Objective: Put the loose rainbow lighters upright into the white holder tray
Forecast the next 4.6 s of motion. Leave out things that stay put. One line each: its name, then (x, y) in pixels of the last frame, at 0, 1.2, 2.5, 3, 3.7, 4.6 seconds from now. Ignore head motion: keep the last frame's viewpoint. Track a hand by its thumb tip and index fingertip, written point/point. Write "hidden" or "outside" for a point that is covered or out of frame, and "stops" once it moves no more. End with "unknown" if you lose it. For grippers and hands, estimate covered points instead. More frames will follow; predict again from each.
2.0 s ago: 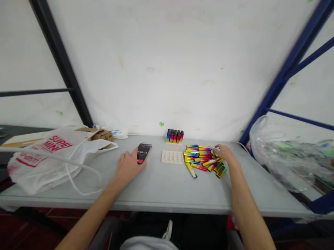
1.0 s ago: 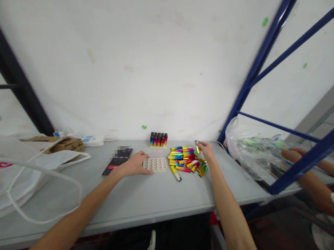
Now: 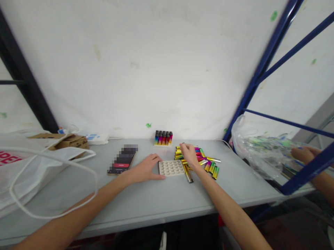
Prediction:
green-yellow lighter: (183, 146) (182, 150) (166, 156) (163, 157) stops
right hand: (180, 144)/(184, 151) (177, 148)/(181, 154) (164, 156)/(168, 161) (160, 161)/(166, 162) (184, 147)/(181, 145) (180, 143)/(182, 147)

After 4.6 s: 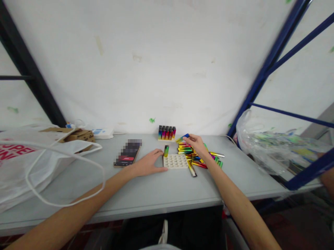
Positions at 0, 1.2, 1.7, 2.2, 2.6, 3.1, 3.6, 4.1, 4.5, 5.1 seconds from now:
blue-yellow lighter: (183, 138) (182, 146) (182, 146) (180, 147) (179, 147) (169, 150) (168, 152) stops
right hand: (183, 138)/(185, 142) (180, 139)/(184, 149) (179, 138)/(183, 150) unknown

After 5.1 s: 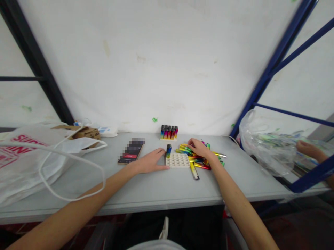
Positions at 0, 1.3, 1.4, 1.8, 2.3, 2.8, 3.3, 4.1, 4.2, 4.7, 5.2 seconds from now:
magenta-yellow lighter: (186, 147) (184, 141) (183, 142) (187, 141) (191, 141) (187, 143) (185, 144) (183, 145) (182, 144) (176, 152) (171, 153)
right hand: (188, 146)/(187, 145) (186, 138)/(186, 138) (184, 139)/(184, 139) (185, 136)/(184, 141) (184, 137)/(190, 145) (182, 142)/(187, 148) (179, 143)/(185, 149) (176, 144)/(180, 148) (176, 144)/(179, 148) (172, 148)/(179, 153) (168, 154)/(175, 157)

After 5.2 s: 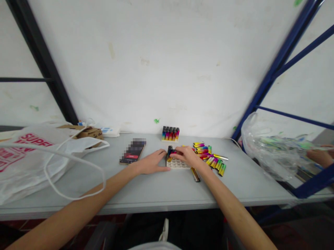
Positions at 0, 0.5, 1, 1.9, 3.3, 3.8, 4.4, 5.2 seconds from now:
red-yellow lighter: hidden hidden (189, 149) (186, 139) (189, 144) (189, 144) (189, 145) (180, 156)
right hand: (169, 155)/(176, 158) (168, 156)/(176, 159) (189, 148)/(188, 148) (187, 138)/(187, 141) (183, 141)/(189, 149) (183, 142)/(189, 149) (184, 144)/(189, 150) (177, 151)/(183, 158)

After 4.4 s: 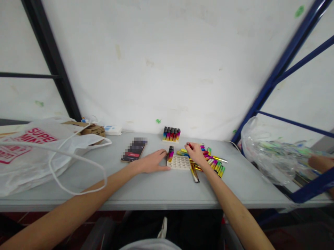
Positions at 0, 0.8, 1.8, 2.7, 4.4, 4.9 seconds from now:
red-yellow lighter: (190, 146) (181, 157) (170, 158) stops
right hand: (185, 145)/(190, 151) (177, 152)/(184, 159) (185, 145)/(185, 150) (189, 149)/(187, 150) (191, 140)/(193, 149) (189, 141)/(191, 151)

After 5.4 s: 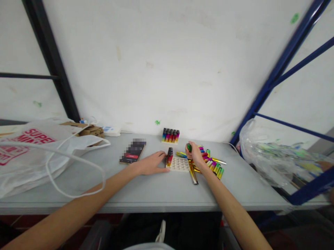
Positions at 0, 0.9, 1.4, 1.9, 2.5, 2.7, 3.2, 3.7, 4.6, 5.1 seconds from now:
green-yellow lighter: (184, 151) (172, 158) (171, 161) stops
blue-yellow lighter: (182, 155) (182, 155) (182, 155) (182, 155) (183, 154) (183, 154) (183, 151) (189, 145) stops

